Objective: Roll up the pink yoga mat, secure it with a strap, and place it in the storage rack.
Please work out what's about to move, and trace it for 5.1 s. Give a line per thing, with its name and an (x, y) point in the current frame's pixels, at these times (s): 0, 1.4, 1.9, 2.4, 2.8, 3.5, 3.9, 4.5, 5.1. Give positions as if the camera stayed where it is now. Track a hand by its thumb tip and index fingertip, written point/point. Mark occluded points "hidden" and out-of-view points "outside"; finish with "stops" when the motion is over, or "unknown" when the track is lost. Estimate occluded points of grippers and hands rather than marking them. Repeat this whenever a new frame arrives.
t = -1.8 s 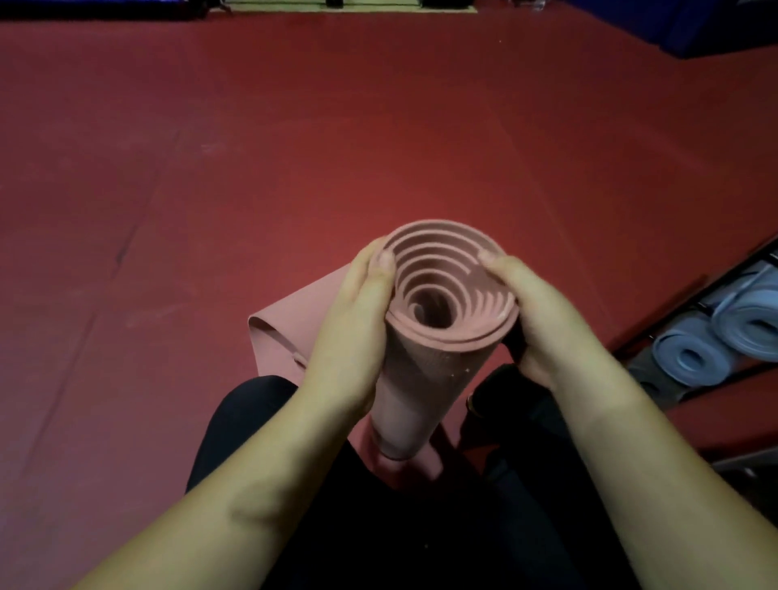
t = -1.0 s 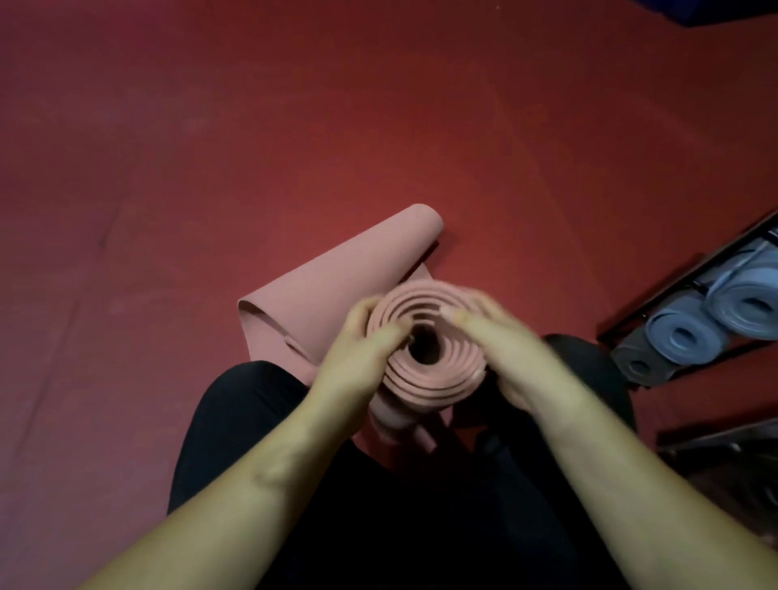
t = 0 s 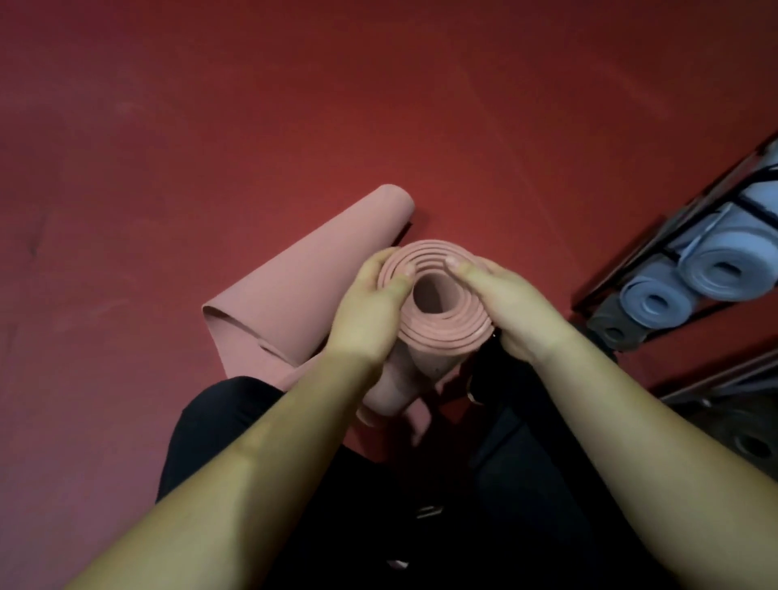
pink yoga mat: (421, 347) (613, 361) (610, 362) (608, 363) (547, 361) (446, 408) (441, 390) (435, 378) (438, 380)
black elastic strap: hidden (721, 461) (670, 434) (635, 415) (704, 260) (497, 319) (491, 293) (441, 371) (460, 381)
left hand: (410, 270)/(409, 254) (671, 340)/(666, 329) unknown
right hand: (440, 257)/(432, 259) (709, 363)/(684, 369) unknown

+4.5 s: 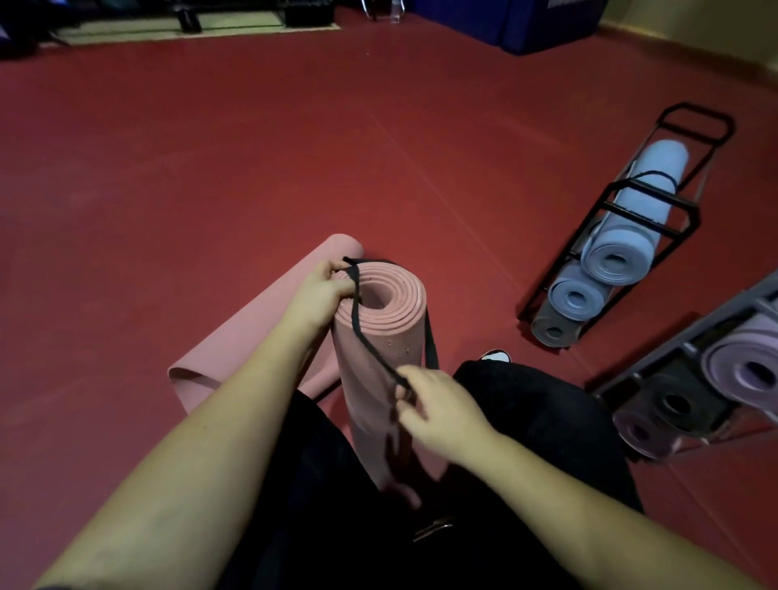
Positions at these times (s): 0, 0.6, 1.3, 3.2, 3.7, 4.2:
pink yoga mat: (382, 371) (386, 374) (397, 371) (382, 340) (380, 357) (387, 314)
black elastic strap: (370, 346) (383, 349) (393, 343) (388, 382) (385, 407) (397, 351)
left hand: (360, 295)/(359, 276) (364, 271)/(370, 283) (326, 284)/(347, 278) (351, 363)/(355, 366) (344, 391)/(345, 386) (373, 346)/(369, 351)
right hand: (397, 405)/(392, 388) (394, 302)/(432, 311) (417, 297)/(435, 305) (426, 379)/(422, 380) (423, 390)/(425, 390) (394, 378)/(407, 361)

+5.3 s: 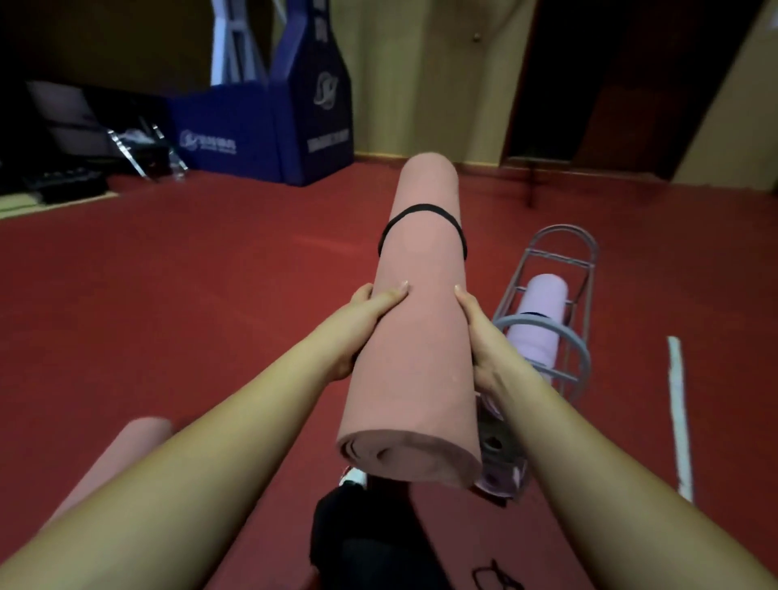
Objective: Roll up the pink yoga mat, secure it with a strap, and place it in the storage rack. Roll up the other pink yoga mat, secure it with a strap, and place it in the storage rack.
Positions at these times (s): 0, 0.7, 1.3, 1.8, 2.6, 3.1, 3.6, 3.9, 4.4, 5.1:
pink yoga mat: (419, 310) (562, 281) (561, 276) (557, 288) hidden hidden hidden hidden hidden hidden
pink yoga mat: (115, 462) (115, 462) (115, 462) (115, 462) (115, 462) outside outside outside outside outside
black elastic strap: (423, 208) (575, 233) (569, 235) (583, 237) hidden hidden hidden hidden hidden hidden
left hand: (408, 281)/(388, 287) (571, 254)/(561, 258) (560, 241)/(552, 251) (465, 262)/(456, 282) outside outside outside outside outside outside
right hand: (447, 287)/(421, 314) (572, 256)/(560, 294) (575, 256)/(565, 276) (524, 218)/(521, 221) outside outside outside outside outside outside

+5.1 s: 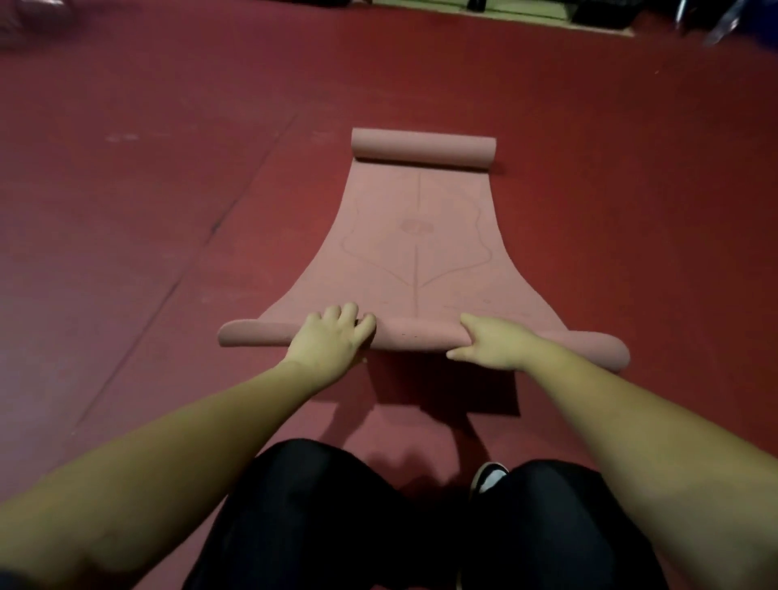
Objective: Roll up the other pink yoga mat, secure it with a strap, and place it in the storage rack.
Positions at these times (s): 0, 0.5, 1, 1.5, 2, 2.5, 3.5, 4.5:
pink yoga mat: (418, 249) (439, 375) (441, 510) (422, 523) (416, 485) (427, 491) (415, 498) (425, 500)
left hand: (347, 379)/(353, 328) (343, 408)/(328, 378) (363, 489)/(319, 469) (335, 491)/(354, 441) (339, 490)/(314, 479) (328, 466)/(304, 464) (328, 485)/(292, 494) (310, 440)/(335, 390)
right hand: (447, 354)/(468, 338) (467, 391)/(483, 379) (468, 473)/(507, 473) (458, 504)/(506, 526) (546, 517)/(586, 558) (500, 485)/(522, 493) (488, 446)/(526, 473) (517, 453)/(535, 471)

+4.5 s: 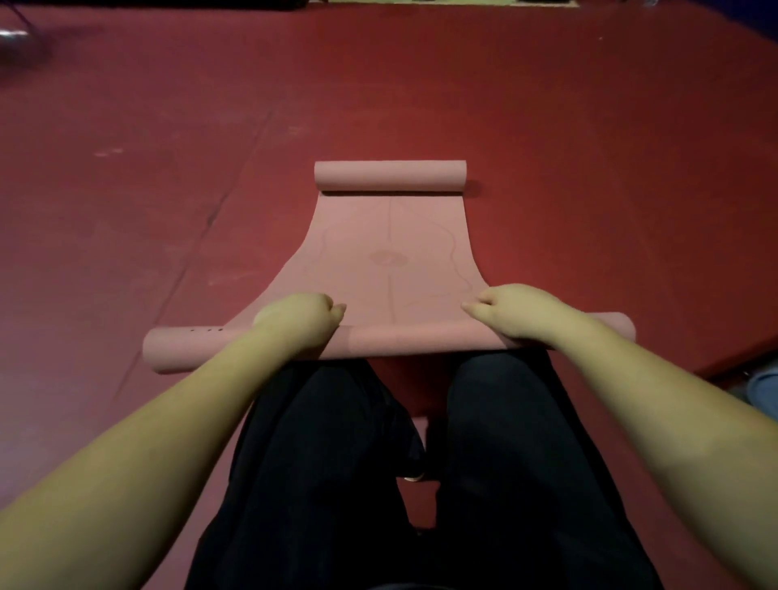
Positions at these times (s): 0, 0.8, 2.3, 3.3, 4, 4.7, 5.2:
pink yoga mat: (389, 274) (387, 270) (395, 276) (390, 276) (389, 288) (394, 278) (390, 297)
left hand: (320, 316)/(333, 287) (339, 325)/(313, 349) (333, 296)/(316, 325) (322, 284)/(315, 281) (340, 320)/(322, 342) (344, 272)/(326, 298) (325, 306)/(316, 310)
right hand: (466, 301)/(483, 318) (461, 310)/(473, 317) (457, 294)/(476, 301) (471, 274)/(497, 305) (461, 298)/(477, 304) (471, 278)/(486, 298) (459, 298)/(472, 297)

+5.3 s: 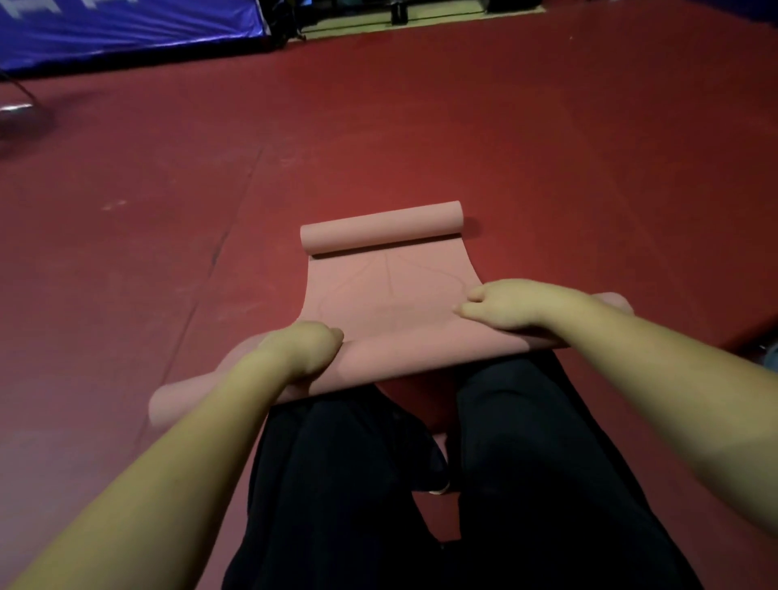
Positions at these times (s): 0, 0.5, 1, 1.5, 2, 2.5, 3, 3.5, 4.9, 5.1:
left hand: (326, 332)/(322, 338) (346, 338)/(322, 360) (351, 307)/(333, 340) (343, 291)/(324, 321) (334, 312)/(323, 328) (353, 318)/(333, 349) (356, 297)/(334, 333) (347, 311)/(329, 318) (367, 290)/(343, 304) (350, 292)/(333, 306)
right hand: (455, 306)/(467, 305) (452, 305)/(472, 303) (456, 289)/(480, 304) (454, 284)/(473, 295) (450, 303)/(476, 304) (455, 278)/(479, 301) (454, 296)/(483, 311) (447, 295)/(476, 296) (444, 282)/(467, 288) (443, 286)/(472, 294)

